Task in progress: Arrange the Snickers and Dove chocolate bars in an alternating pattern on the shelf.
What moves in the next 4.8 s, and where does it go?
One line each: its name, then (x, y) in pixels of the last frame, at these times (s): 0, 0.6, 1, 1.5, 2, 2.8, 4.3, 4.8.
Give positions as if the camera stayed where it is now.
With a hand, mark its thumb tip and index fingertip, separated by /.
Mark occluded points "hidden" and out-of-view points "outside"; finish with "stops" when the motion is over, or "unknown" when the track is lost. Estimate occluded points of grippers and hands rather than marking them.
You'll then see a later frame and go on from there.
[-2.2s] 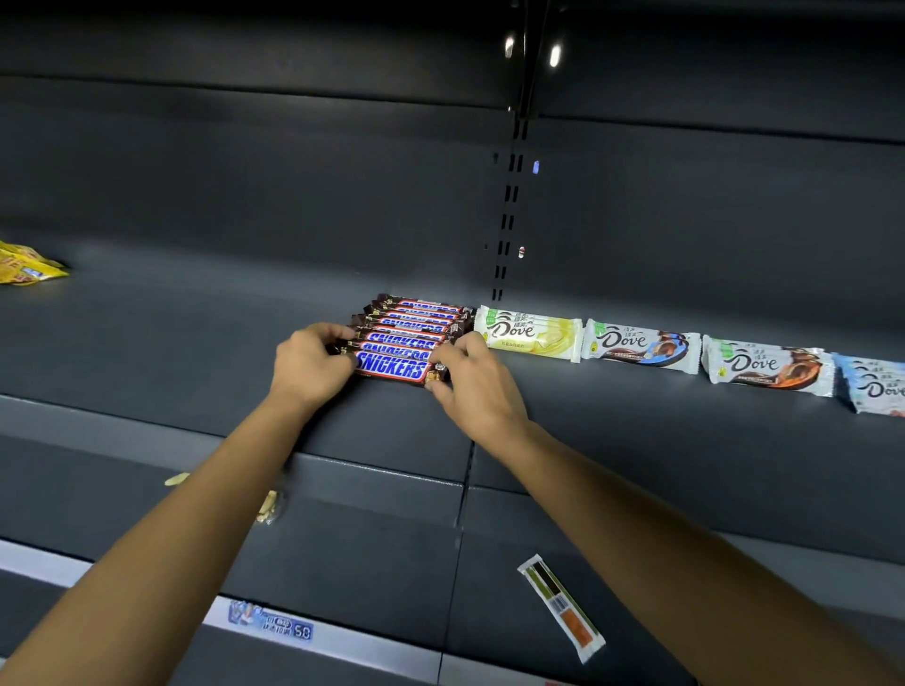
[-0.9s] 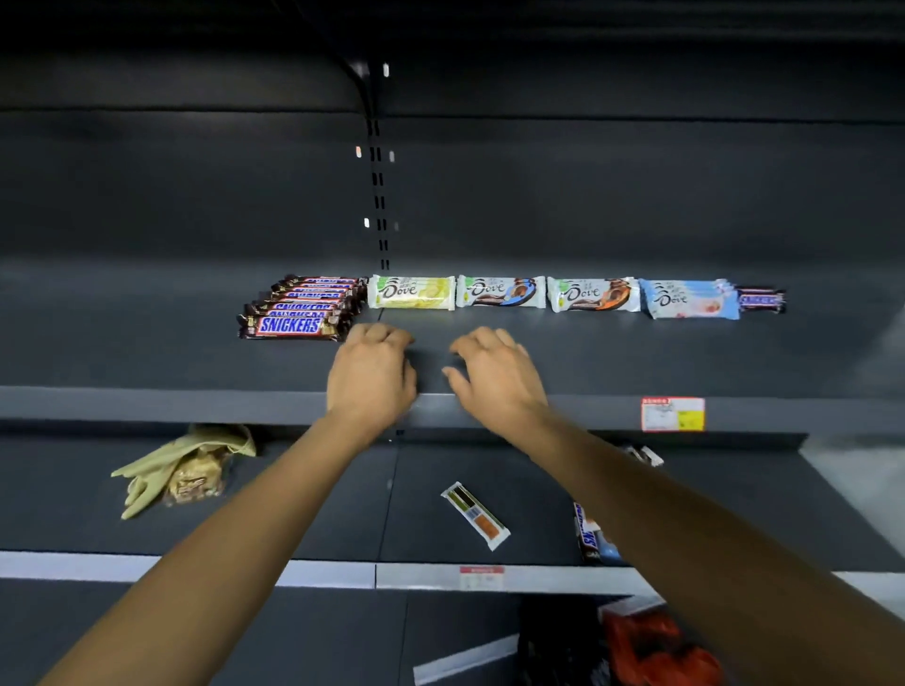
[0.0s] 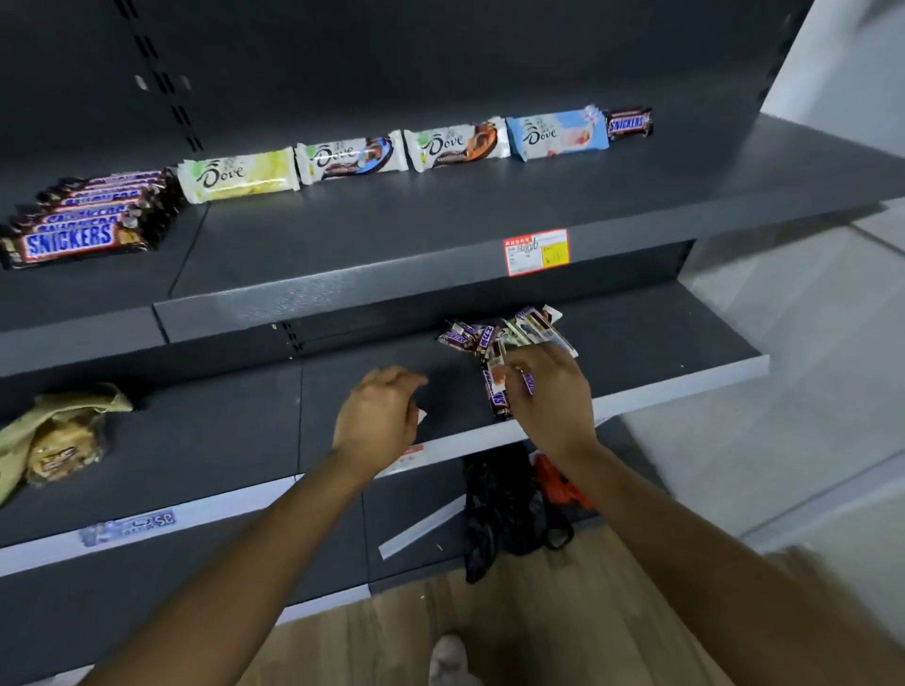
white and orange Dove bar: hidden (501, 362) (508, 377) (509, 375) (540, 362) (585, 272) (590, 107) (585, 102)
small Snickers bar: hidden (530, 378) (527, 378) (535, 374) (573, 356) (616, 255) (633, 127) (626, 136)
left hand: (406, 404)/(422, 378) (487, 400)/(489, 384) (495, 374)/(515, 345) (488, 371)/(505, 354) (510, 389)/(516, 358) (563, 301)/(564, 263) (579, 133)/(574, 89) (573, 132)/(565, 90)
right hand: (512, 368)/(509, 365) (541, 400)/(541, 395) (526, 388)/(540, 380) (535, 387)/(545, 379) (566, 366)/(577, 347) (634, 274)/(642, 227) (655, 121)/(646, 98) (648, 129)/(642, 108)

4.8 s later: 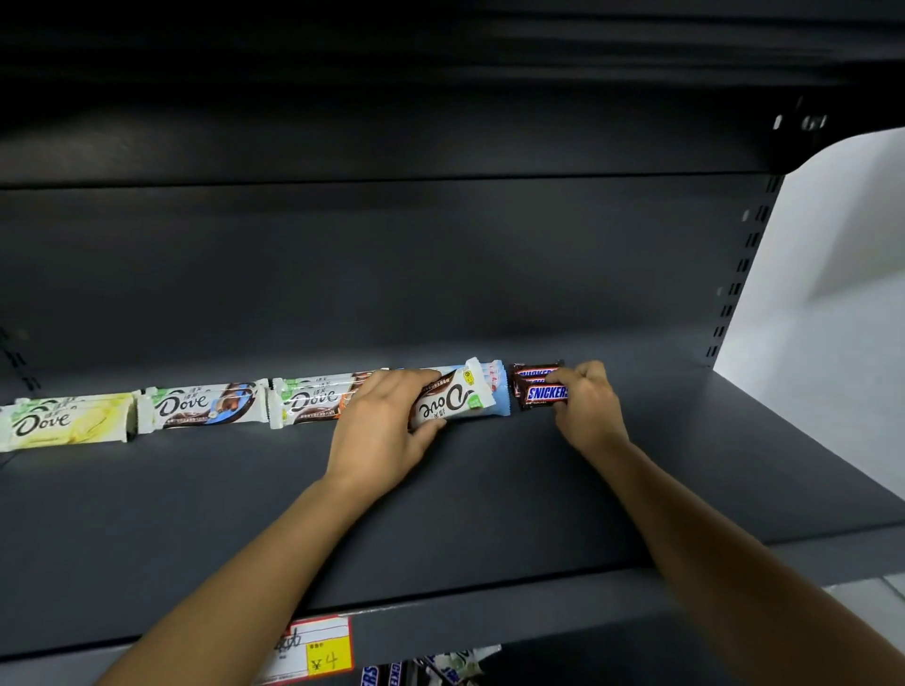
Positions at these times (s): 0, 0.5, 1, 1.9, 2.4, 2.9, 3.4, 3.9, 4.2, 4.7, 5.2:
white and orange Dove bar: (447, 397) (421, 391) (392, 388) (301, 447) (326, 405) stops
left hand: (439, 423)/(431, 377) (413, 416)/(403, 372) (409, 397)/(379, 363) (244, 452)/(232, 454) (268, 411)/(245, 428) (276, 414)/(272, 425) (276, 416)/(273, 424) (254, 407)/(257, 411) (285, 439)/(293, 439) (338, 540)/(355, 500) outside
right hand: (560, 402)/(555, 375) (554, 410)/(553, 375) (466, 405)/(458, 372) (307, 464)/(296, 426) (352, 426)/(336, 397) (366, 427)/(345, 396) (355, 425)/(341, 397) (363, 398)/(355, 370) (334, 452)/(343, 434) (365, 568)/(372, 546) outside

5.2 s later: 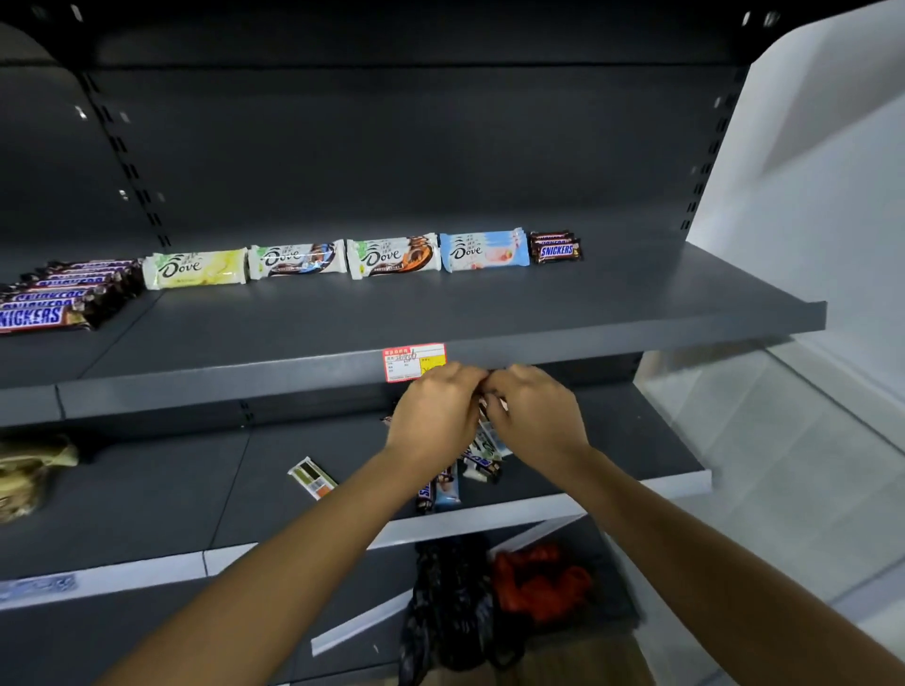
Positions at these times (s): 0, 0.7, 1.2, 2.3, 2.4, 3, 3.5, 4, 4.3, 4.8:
large Snickers bar: (426, 496) (426, 496) (427, 489) (420, 503) (430, 500) (467, 461) (476, 359) (459, 257) (476, 247) (479, 252)
small Snickers bar: (445, 475) (445, 475) (441, 473) (461, 477) (464, 471) (507, 434) (538, 332) (540, 238) (579, 251) (557, 254)
left hand: (469, 394)/(483, 383) (421, 483)/(432, 477) (407, 481)/(422, 459) (420, 494)/(420, 476) (427, 493)/(426, 473) (452, 470)/(454, 443) (461, 362)/(463, 337) (444, 255)/(445, 231) (466, 244)/(464, 225) (479, 246)/(472, 232)
right hand: (495, 392)/(493, 399) (482, 473)/(479, 481) (434, 473)/(431, 456) (456, 480)/(460, 453) (462, 477)/(462, 444) (507, 447)/(499, 412) (540, 346)/(530, 304) (542, 253)/(535, 211) (589, 265)/(574, 236) (568, 259)/(552, 240)

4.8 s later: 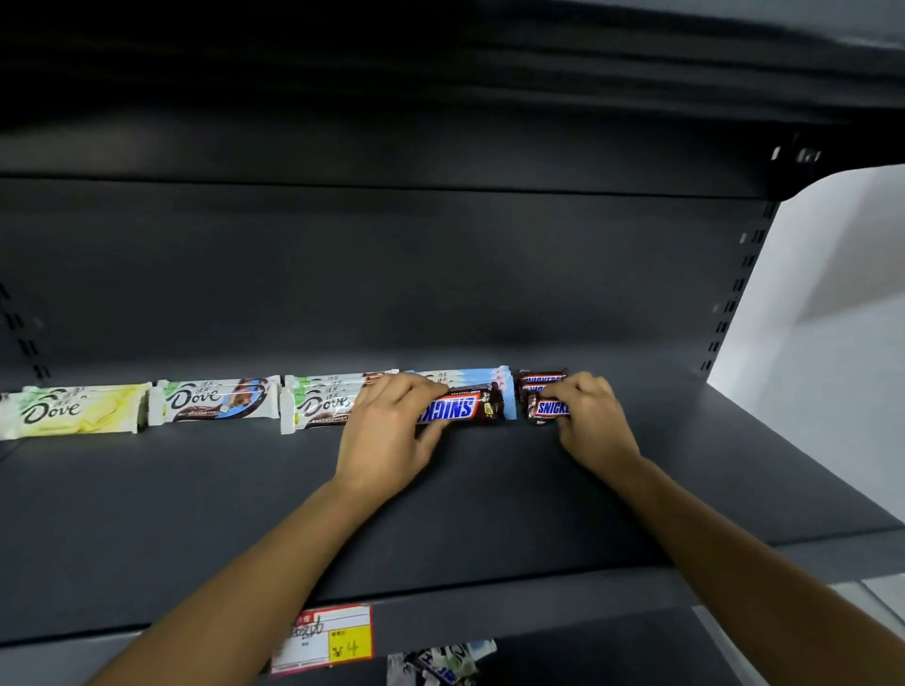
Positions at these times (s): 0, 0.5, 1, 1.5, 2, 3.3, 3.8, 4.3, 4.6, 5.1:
large Snickers bar: (450, 409) (435, 409) (430, 398) (423, 395) (350, 400) outside outside stops
left hand: (444, 418)/(439, 392) (433, 417)/(425, 393) (434, 412)/(423, 385) (444, 383)/(427, 396) (279, 393)/(284, 399) outside outside outside outside outside
right hand: (565, 418)/(545, 390) (559, 422)/(546, 388) (553, 409)/(540, 377) (439, 445)/(444, 368) (361, 439)/(354, 395) outside outside outside outside outside

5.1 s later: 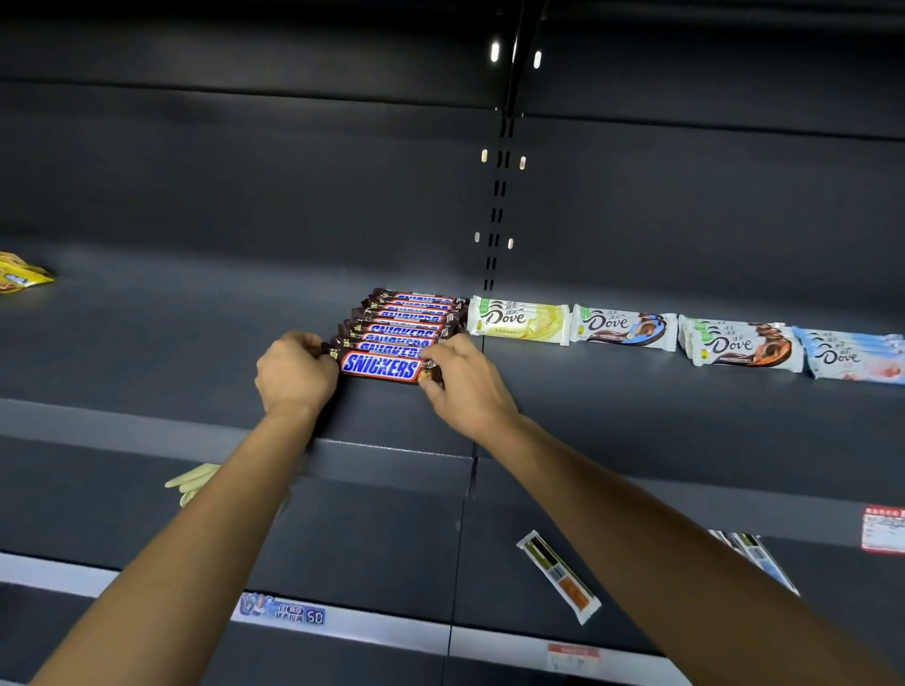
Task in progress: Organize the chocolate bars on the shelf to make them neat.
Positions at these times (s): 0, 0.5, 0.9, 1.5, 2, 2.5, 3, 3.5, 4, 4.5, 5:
large Snickers bar: (382, 366) (360, 359) stops
white and orange Dove bar: (559, 576) (559, 576) (559, 576) (559, 576) (559, 576) (554, 575) (545, 578) (577, 593) (656, 614) (746, 592) (825, 516)
light blue Dove bar: (715, 597) (715, 597) (715, 597) (715, 597) (715, 597) (715, 597) (703, 575) (689, 597) (703, 623) (811, 588) outside
left hand: (318, 355)/(318, 339) (425, 364)/(420, 339) (615, 435)/(612, 397) (697, 574)/(701, 561) (569, 587)/(586, 553) (571, 594)/(597, 566) (557, 591)/(585, 571) (567, 626)/(594, 588) (656, 639)/(671, 596) (752, 641)/(759, 583) (812, 550)/(829, 485)
right hand: (421, 374)/(421, 347) (506, 383)/(507, 372) (679, 447)/(672, 429) (773, 581)/(759, 582) (690, 618)/(679, 623) (656, 625)/(650, 626) (693, 605)/(709, 586) (690, 618)/(720, 615) (727, 685)/(734, 647) (834, 665)/(850, 604) outside

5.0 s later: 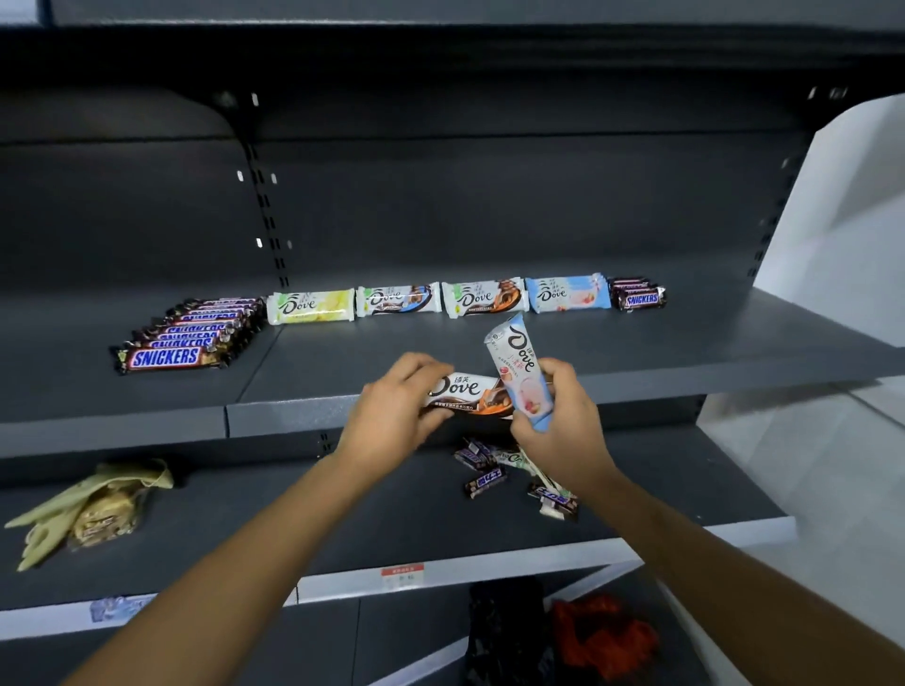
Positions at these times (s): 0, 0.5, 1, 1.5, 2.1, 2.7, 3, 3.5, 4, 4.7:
white and orange Dove bar: (467, 393) (469, 336) (488, 320) (491, 313) (493, 315) (463, 311) stops
light blue Dove bar: (520, 371) (519, 281) (532, 261) (542, 256) (526, 274) (530, 287) (564, 281) (569, 292) stops
left hand: (446, 414)/(450, 368) (444, 344)/(441, 311) (469, 322)/(461, 302) (473, 312)/(471, 292) (479, 314)/(471, 291) (516, 305)/(517, 278) (541, 298)/(540, 267) (520, 301)/(521, 282) (514, 303)/(518, 285) (513, 307)/(516, 292)
right hand: (512, 411)/(527, 369) (525, 320)/(535, 279) (538, 293)/(547, 258) (546, 287)/(557, 253) (540, 302)/(540, 264) (540, 310)/(533, 281) (569, 309)/(566, 281) (582, 308)/(568, 281) (570, 310)/(563, 287) (570, 305)/(562, 284)

